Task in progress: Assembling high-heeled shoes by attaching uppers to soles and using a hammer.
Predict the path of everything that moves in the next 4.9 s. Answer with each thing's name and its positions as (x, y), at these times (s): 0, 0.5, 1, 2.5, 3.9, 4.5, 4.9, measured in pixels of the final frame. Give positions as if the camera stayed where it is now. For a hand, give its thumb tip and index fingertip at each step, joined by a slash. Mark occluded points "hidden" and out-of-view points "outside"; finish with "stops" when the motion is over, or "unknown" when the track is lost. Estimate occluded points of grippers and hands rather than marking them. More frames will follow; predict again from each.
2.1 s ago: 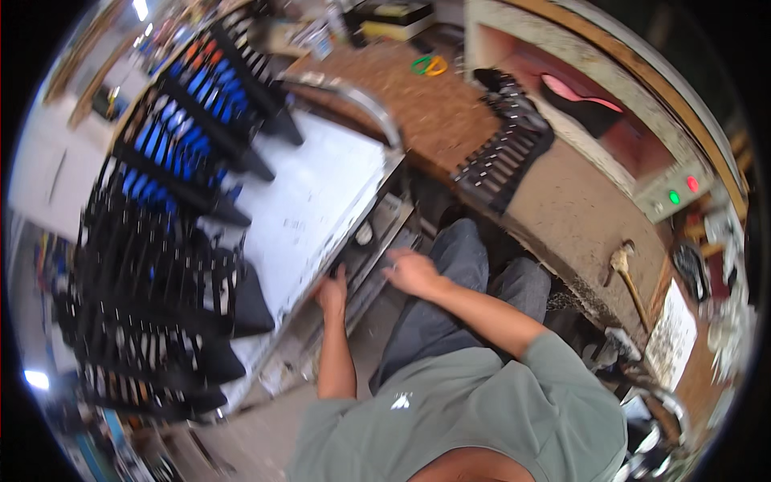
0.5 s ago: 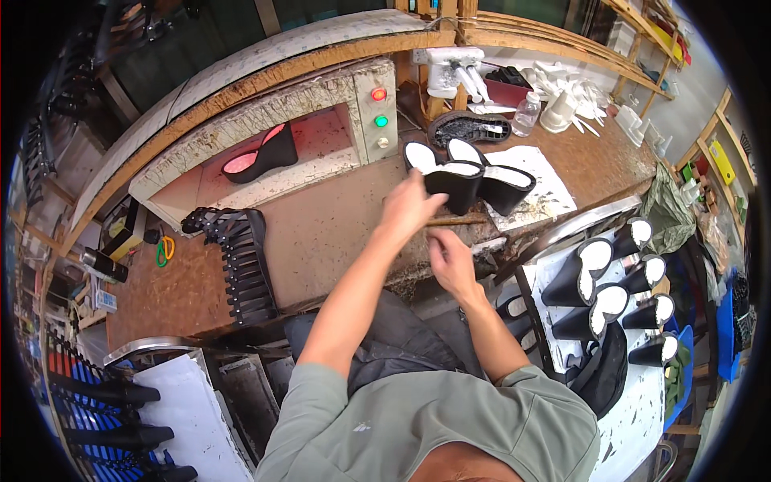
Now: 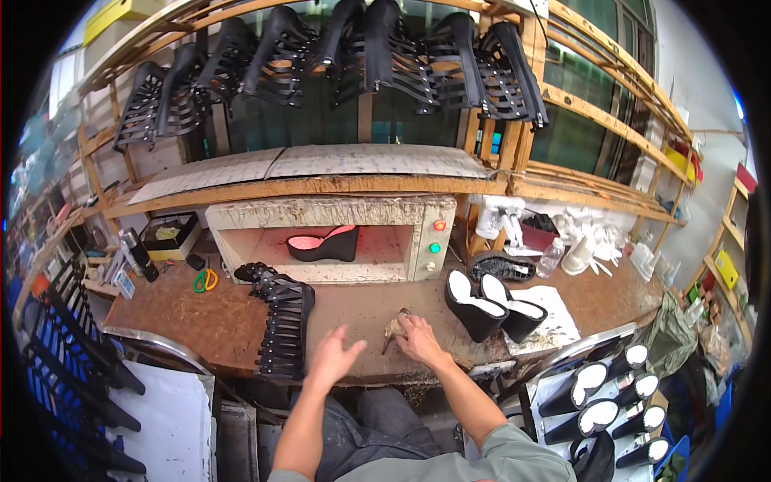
black strappy shoe upper: (340, 42) (340, 42) (340, 42) (340, 42) (30, 292) (150, 326) (271, 322)
bunch of black strappy shoe uppers: (452, 63) (452, 63) (452, 63) (440, 83) (182, 283) (202, 295) (200, 292)
right hand: (402, 336)/(403, 317) (653, 392)/(657, 377) (681, 404)/(697, 385) (430, 48)/(459, 44) (196, 255)/(203, 234) (208, 292)/(225, 261) (330, 336)/(348, 297)

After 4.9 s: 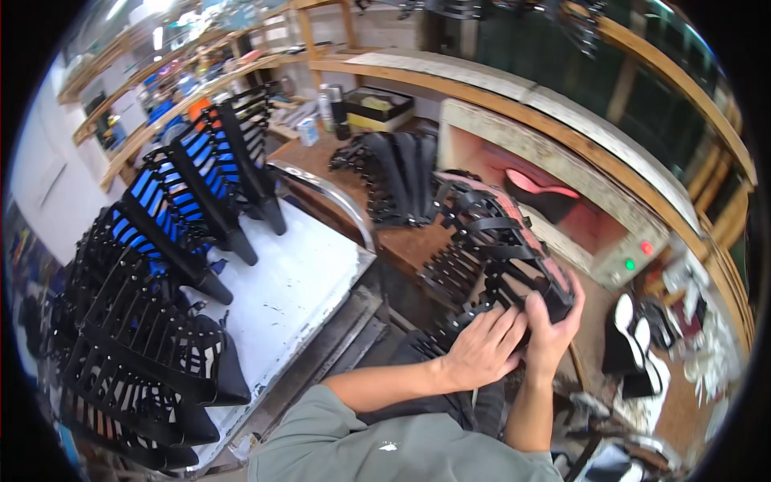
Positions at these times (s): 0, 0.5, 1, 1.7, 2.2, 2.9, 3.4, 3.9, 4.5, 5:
black wedge sole with white top: (542, 195) (542, 195) (542, 195) (542, 195) (542, 195) (545, 203) (521, 303) (551, 322) (514, 310) (539, 293)
black strappy shoe upper: (455, 265) (455, 265) (492, 246) (466, 396) (466, 377) (464, 370) (465, 355) (498, 331) (619, 387) (552, 395)
black strappy shoe upper: (500, 253) (624, 350) (593, 322) (461, 222) (480, 232) stops
left hand: (514, 356)/(523, 319) (459, 156)/(454, 171) (454, 179)/(453, 189) (451, 403)/(480, 351) (470, 372)/(487, 343) (469, 351)/(472, 329) (466, 341)/(469, 312) (515, 316)/(505, 278) (482, 285)/(459, 271) (550, 280)/(557, 264)
right hand: (534, 297)/(566, 271) (636, 364)/(635, 350) (623, 318)/(613, 314) (492, 208)/(496, 209) (508, 219)/(510, 227) (564, 205)/(572, 200) (544, 328)/(569, 304) (501, 369)/(532, 339) (622, 360)/(614, 347) (563, 344)/(562, 347)

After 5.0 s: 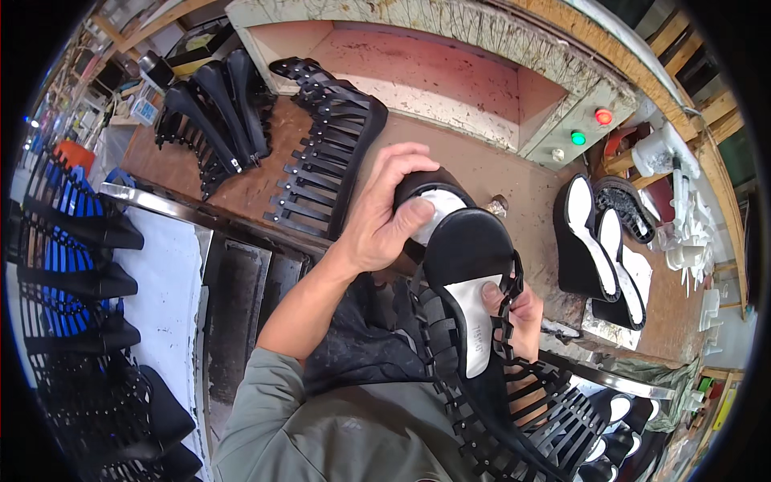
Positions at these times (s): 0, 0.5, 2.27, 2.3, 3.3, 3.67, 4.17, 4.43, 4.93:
black wedge sole with white top: (431, 205) (435, 206) (429, 212) (430, 212) (433, 229) (424, 240) (432, 240) (436, 237) (433, 249)
black strappy shoe upper: (488, 343) (473, 314) (470, 319) (469, 319) (467, 339) (466, 354) (476, 361) (480, 376) (553, 306)
left hand: (424, 199)/(434, 166) (454, 266)/(451, 169) (449, 241)/(451, 178) (448, 241)/(452, 178) (449, 264)/(461, 203) (457, 265)/(451, 215) (456, 292)/(464, 214) (460, 284)/(461, 227) (384, 245)/(363, 211)
right hand: (483, 285)/(484, 285) (476, 282)/(478, 275) (464, 277)/(470, 270) (464, 277)/(469, 270) (476, 298)/(474, 279) (466, 306)/(470, 279) (474, 303)/(472, 285) (466, 298)/(469, 286) (570, 336)/(547, 305)

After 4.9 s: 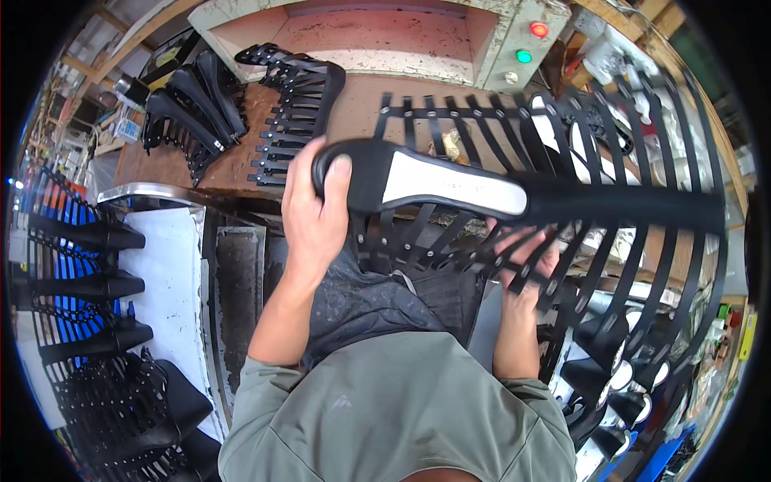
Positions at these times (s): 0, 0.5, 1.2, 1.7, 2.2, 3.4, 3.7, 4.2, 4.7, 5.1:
black wedge sole with white top: (404, 181) (417, 237) (368, 316) (370, 326) (382, 341) (358, 337) (357, 349) (366, 356) (365, 325) (393, 317)
black strappy shoe upper: (524, 199) (531, 244) (443, 393) (458, 378) (461, 381) (474, 275) (468, 289) (464, 292) (453, 238) (293, 309)
left hand: (343, 165)/(321, 144) (339, 240)/(349, 230) (345, 350)/(386, 269) (368, 384)/(394, 290) (382, 395)/(409, 306) (395, 249)/(379, 250) (392, 257)/(378, 261) (424, 284)/(392, 249) (388, 244)/(388, 220) (332, 298)/(349, 233)
right hand: (560, 240)/(528, 213) (472, 213)/(464, 190) (407, 357)/(399, 329) (416, 327)/(429, 309) (424, 338)/(437, 318) (435, 295)/(438, 283) (418, 307)/(421, 294) (402, 308)/(409, 294) (427, 254)/(411, 253) (373, 319)/(364, 243)

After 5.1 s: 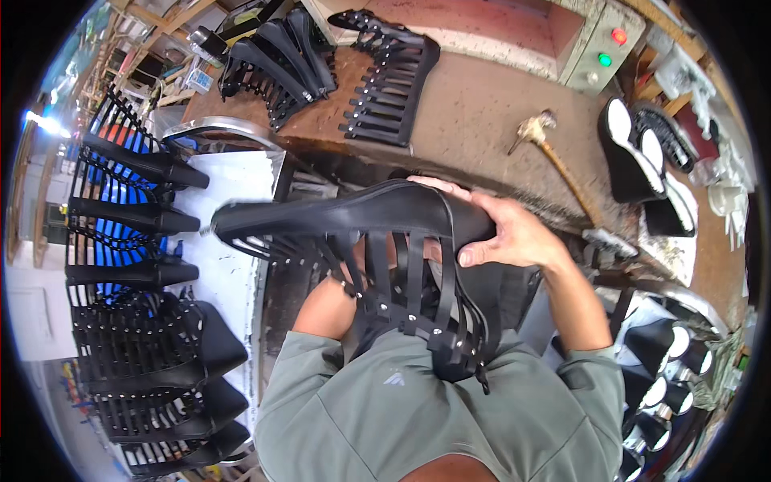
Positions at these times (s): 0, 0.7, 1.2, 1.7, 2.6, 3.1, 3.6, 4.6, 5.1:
black wedge sole with white top: (479, 271) (442, 268) (470, 249) (455, 213) (450, 243) (457, 247) (438, 213) (455, 210) (417, 212)
black strappy shoe upper: (379, 247) (319, 316) (317, 281) (415, 317) (389, 316) (401, 312) (551, 161) (486, 347) (478, 331)
left hand: (433, 234)/(453, 180) (374, 271)/(399, 235) (409, 192)/(427, 165) (428, 243)/(453, 172) (436, 274)/(441, 187) (427, 260)/(446, 191) (376, 149)/(422, 160) (430, 266)/(451, 213) (411, 284)/(422, 238)
right hand: (460, 270)/(456, 200) (444, 314)/(457, 234) (474, 300)/(497, 238) (476, 304)/(493, 201) (460, 302)/(475, 222) (462, 296)/(484, 226) (460, 186)/(417, 192) (462, 245)/(476, 175) (443, 232)/(456, 175)

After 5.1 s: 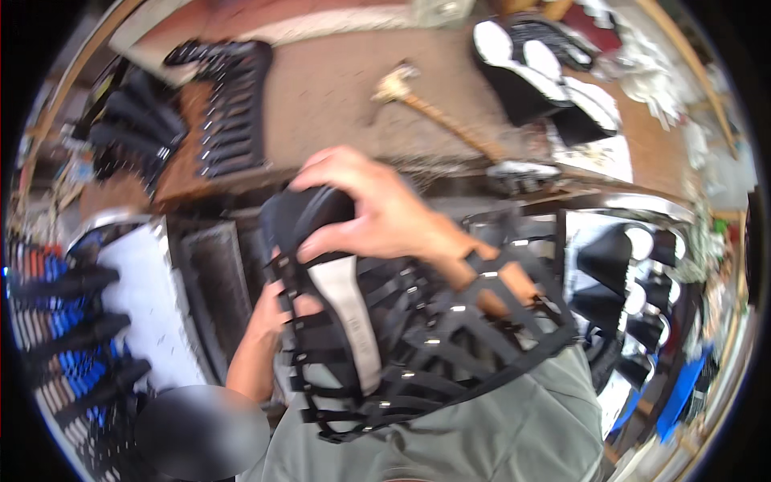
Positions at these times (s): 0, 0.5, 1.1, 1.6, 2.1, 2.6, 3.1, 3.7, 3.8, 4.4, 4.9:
black wedge sole with white top: (516, 75) (526, 76) outside outside outside outside outside outside outside hidden hidden
black wedge sole with white top: (289, 235) (290, 262) (235, 285) (233, 292) (283, 287) (264, 328) (261, 342) (248, 336) (241, 334) (263, 340) (280, 343)
wooden-handled hammer: (428, 111) (428, 111) (428, 111) (428, 111) (418, 89) (318, 198) (351, 294) (339, 206) (358, 247) (404, 270) (427, 339)
black strappy shoe upper: (404, 331) (424, 298) (330, 236) (333, 232) (406, 266) (393, 335) (345, 369) (337, 339) (334, 345) (344, 315) (359, 312)
left hand: (321, 304)/(316, 251) (289, 251)/(312, 231) (192, 264)/(205, 236) (199, 288)/(205, 262) (240, 271)/(262, 238) (245, 332)/(267, 257) (241, 342)/(252, 259) (197, 269)/(236, 213) (193, 258)/(238, 209) (219, 255)/(247, 217) (217, 261)/(250, 237)
right hand: (314, 252)/(300, 186) (527, 93)/(555, 85) (371, 14)/outside outside (418, 107)/(396, 89) (250, 178)/(231, 169) (274, 348)/(252, 314) (303, 212)/(279, 198) (314, 241)/(289, 235) (364, 328)/(339, 322) (395, 387)/(359, 337)

